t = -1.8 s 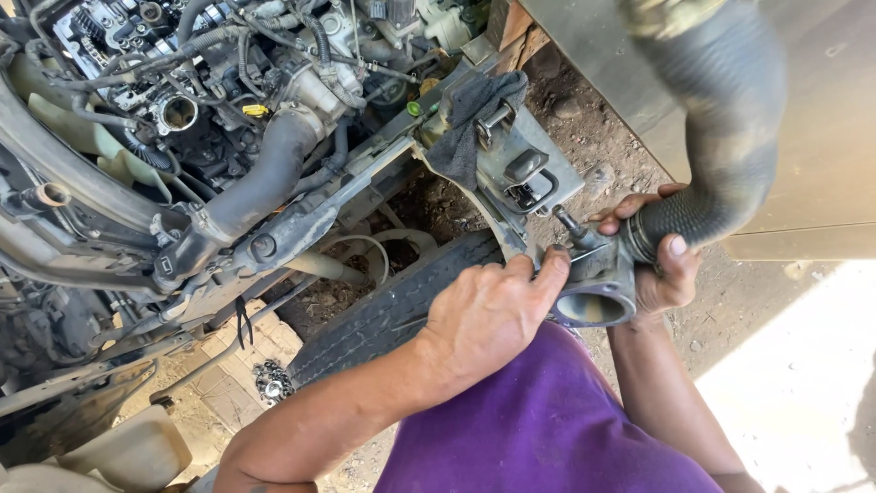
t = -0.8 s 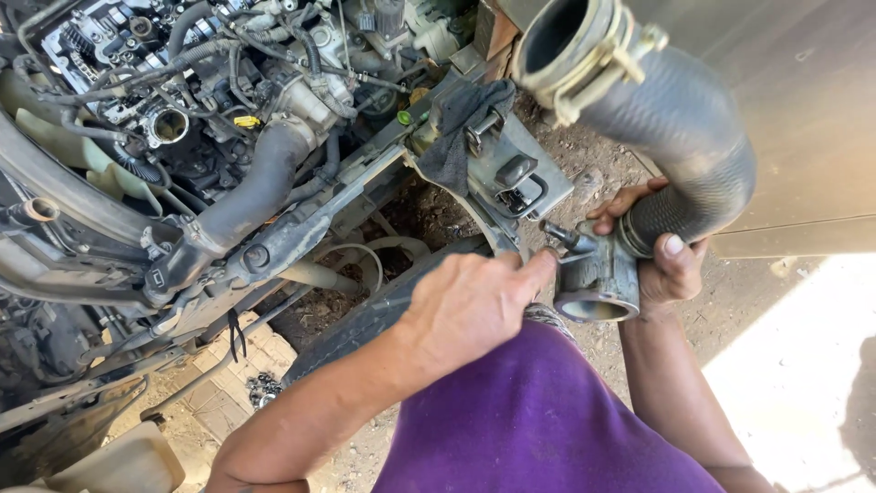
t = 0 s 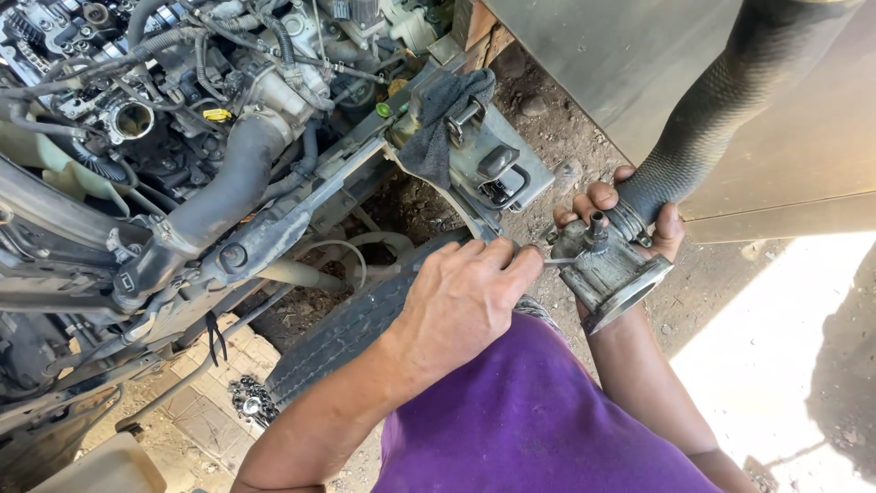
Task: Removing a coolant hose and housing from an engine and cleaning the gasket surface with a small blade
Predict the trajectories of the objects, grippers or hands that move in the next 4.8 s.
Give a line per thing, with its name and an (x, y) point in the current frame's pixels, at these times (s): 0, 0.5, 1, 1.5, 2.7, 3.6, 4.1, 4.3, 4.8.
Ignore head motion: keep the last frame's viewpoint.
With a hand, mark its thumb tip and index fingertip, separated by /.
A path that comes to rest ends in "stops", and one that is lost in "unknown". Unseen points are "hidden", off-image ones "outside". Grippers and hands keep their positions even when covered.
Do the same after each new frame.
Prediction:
black coolant hose with metal housing: (684, 153) (690, 149) (667, 148) (631, 145) (620, 152) (602, 184) (466, 397) outside outside
small metal scraper blade: (550, 262) (413, 302) (543, 233) (550, 238) (430, 275) (469, 412) outside outside outside
left hand: (521, 262)/(531, 260) (555, 268)/(551, 268) (533, 238)/(533, 236) (549, 237)/(544, 232) (445, 280)/(434, 282) (479, 404)/(473, 415) outside outside outside
right hand: (676, 208)/(632, 170) (675, 207)/(636, 168) (664, 202)/(624, 170) (642, 201)/(593, 181) (634, 204)/(594, 196) (622, 227)/(646, 179) (494, 388)/(464, 371) (427, 485)/(385, 476) outside

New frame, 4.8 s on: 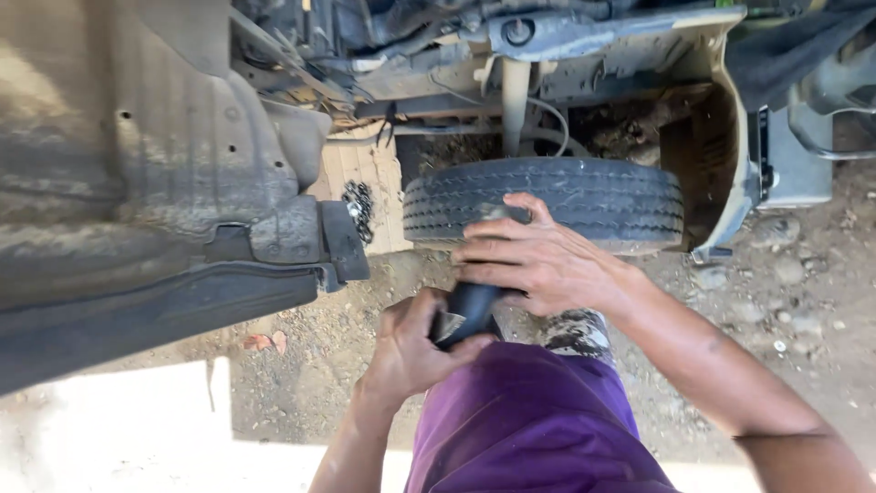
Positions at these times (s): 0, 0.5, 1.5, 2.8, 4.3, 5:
black coolant hose with metal housing: (475, 299) (423, 277) (424, 258) (408, 236) (321, 255) (321, 255)
small metal scraper blade: (446, 326) (409, 303) (425, 316) (431, 276) (396, 343) (385, 253)
left hand: (488, 340)/(448, 313) (441, 310)/(408, 303) (438, 273)/(413, 268) (420, 250)/(409, 255) (391, 305)/(386, 309) (389, 263)/(386, 265)
right hand: (486, 301)/(466, 272) (538, 180)/(546, 154) (538, 168)/(550, 142) (574, 219)/(578, 184) (631, 262)/(620, 257) (445, 186)/(464, 152)

